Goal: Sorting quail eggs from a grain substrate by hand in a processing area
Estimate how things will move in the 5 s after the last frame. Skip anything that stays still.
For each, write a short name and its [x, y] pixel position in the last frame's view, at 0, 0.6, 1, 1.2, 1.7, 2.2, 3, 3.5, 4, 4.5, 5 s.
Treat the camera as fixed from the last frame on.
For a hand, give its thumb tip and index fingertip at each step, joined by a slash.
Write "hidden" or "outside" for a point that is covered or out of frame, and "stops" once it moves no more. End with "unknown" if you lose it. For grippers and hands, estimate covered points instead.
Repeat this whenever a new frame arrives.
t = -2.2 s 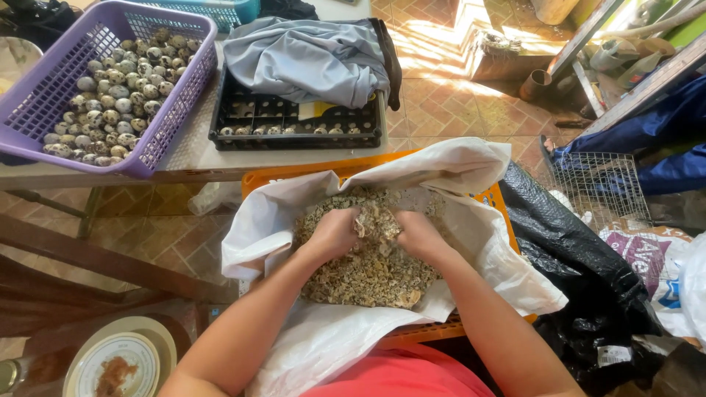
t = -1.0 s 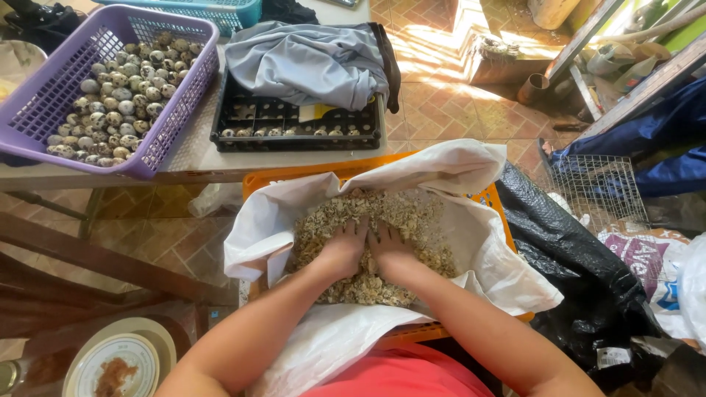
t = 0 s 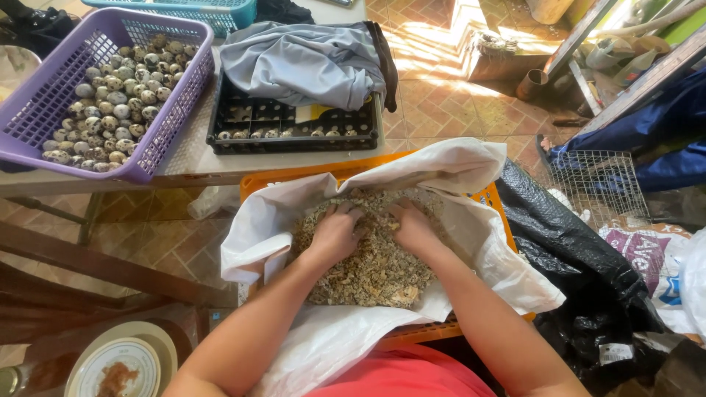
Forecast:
left hand: [363, 232]/[360, 217] [352, 221]/[355, 213] [354, 229]/[353, 226] [353, 238]/[352, 234] [353, 229]/[352, 230] [369, 233]/[371, 230] [370, 230]/[371, 225] [369, 230]/[369, 224] [369, 231]/[369, 229] [361, 227]/[367, 229] [351, 219]/[354, 218]
right hand: [389, 230]/[385, 209] [399, 220]/[389, 217] [395, 217]/[393, 224] [387, 230]/[387, 222] [390, 227]/[387, 223] [380, 221]/[376, 218] [374, 225]/[373, 215] [379, 227]/[372, 211] [379, 227]/[371, 211] [383, 229]/[370, 206] [416, 202]/[414, 183]

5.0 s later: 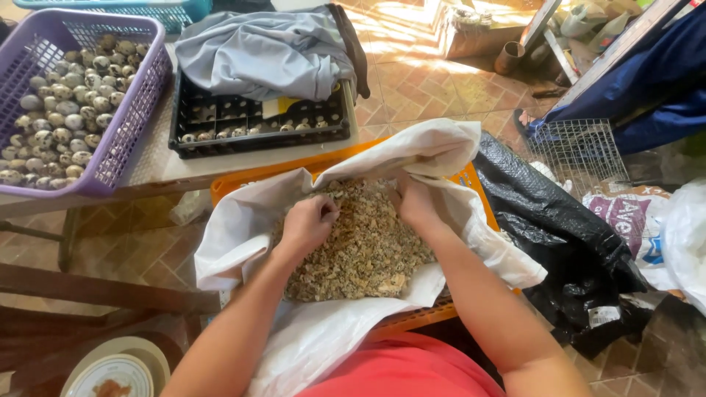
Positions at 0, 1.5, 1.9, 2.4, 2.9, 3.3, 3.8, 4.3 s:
left hand: [331, 211]/[334, 210] [331, 209]/[324, 207] [323, 204]/[315, 198] [326, 217]/[323, 205] [340, 223]/[339, 205] [339, 260]/[346, 221] [332, 248]/[343, 229] [333, 201]/[331, 234]
right hand: [396, 188]/[393, 168] [365, 193]/[392, 222] [321, 284]/[302, 281] [388, 221]/[384, 214] [345, 272]/[350, 243] [381, 246]/[357, 226] [364, 211]/[366, 193] [354, 198]/[367, 192]

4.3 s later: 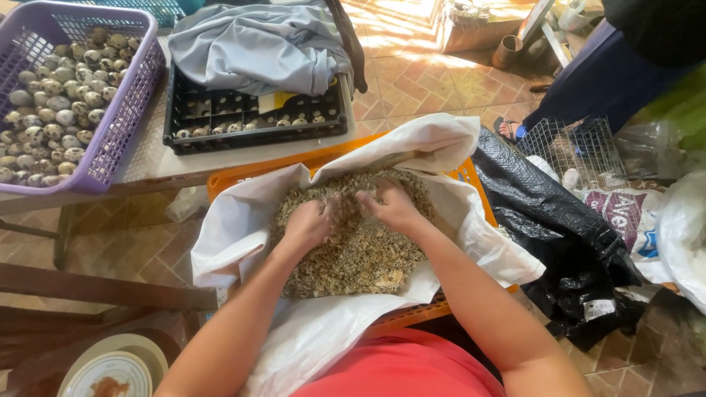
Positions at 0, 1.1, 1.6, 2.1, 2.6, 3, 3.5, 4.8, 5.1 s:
left hand: [331, 197]/[329, 230] [331, 221]/[335, 201] [327, 222]/[337, 195] [329, 203]/[336, 219] [348, 240]/[336, 194] [329, 240]/[333, 220] [324, 231]/[330, 195] [336, 244]/[342, 209] [330, 233]/[331, 211]
right hand: [352, 193]/[365, 188] [360, 199]/[370, 185] [358, 203]/[370, 185] [361, 196]/[368, 183] [342, 238]/[345, 201] [361, 235]/[351, 219] [364, 211]/[366, 186] [363, 253]/[349, 207] [361, 237]/[358, 208]

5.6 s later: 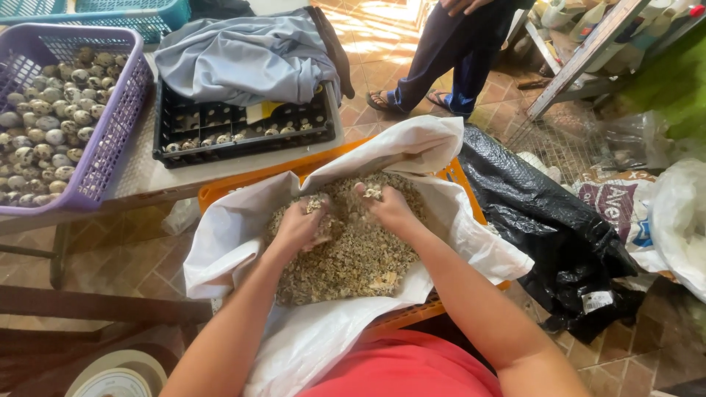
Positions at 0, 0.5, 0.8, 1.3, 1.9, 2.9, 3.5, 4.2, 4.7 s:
left hand: [326, 203]/[315, 205] [329, 215]/[315, 204] [333, 273]/[339, 216] [331, 239]/[334, 220] [333, 234]/[325, 220] [326, 219]/[329, 204] [328, 218]/[329, 206] [330, 218]/[331, 206] [333, 223]/[333, 210]
right hand: [357, 178]/[375, 211] [367, 215]/[374, 210] [374, 270]/[358, 217] [378, 223]/[357, 198] [344, 197]/[364, 195] [363, 200]/[357, 196] [362, 202]/[356, 199] [357, 206]/[355, 205] [368, 212]/[369, 184]

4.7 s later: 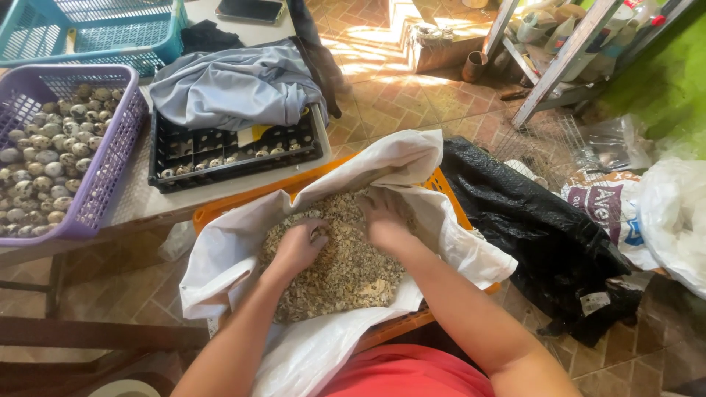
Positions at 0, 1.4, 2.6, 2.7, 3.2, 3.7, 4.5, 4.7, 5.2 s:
left hand: [324, 237]/[324, 224] [349, 243]/[332, 210] [319, 224]/[316, 238] [335, 234]/[327, 238] [330, 260]/[330, 222] [312, 245]/[317, 230] [304, 217]/[301, 208] [299, 215]/[297, 205] [301, 226]/[296, 208]
right hand: [359, 224]/[358, 197] [345, 202]/[342, 216] [338, 219]/[346, 219] [338, 240]/[344, 234] [348, 265]/[338, 227] [362, 244]/[342, 228] [324, 262]/[317, 264] [301, 295]/[290, 299] [306, 303]/[290, 300]

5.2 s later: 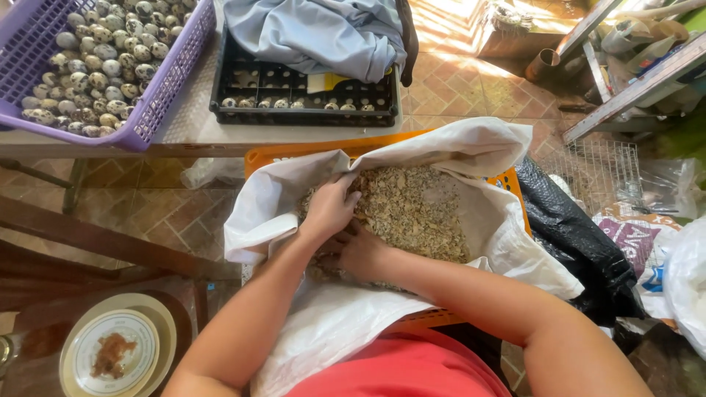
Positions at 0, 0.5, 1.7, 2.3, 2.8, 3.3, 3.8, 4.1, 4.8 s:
left hand: [358, 192]/[355, 172] [356, 209]/[354, 184] [366, 205]/[361, 188] [378, 218]/[384, 199] [372, 208]/[380, 201] [371, 204]/[375, 202] [366, 200]/[369, 197] [366, 213]/[373, 199] [360, 197]/[365, 192]
right hand: [339, 268]/[323, 261] [392, 236]/[380, 208] [401, 210]/[395, 181] [414, 175]/[413, 176] [405, 192]/[402, 182] [406, 191]/[404, 183] [405, 187]/[401, 175] [384, 212]/[382, 195] [402, 187]/[393, 183]

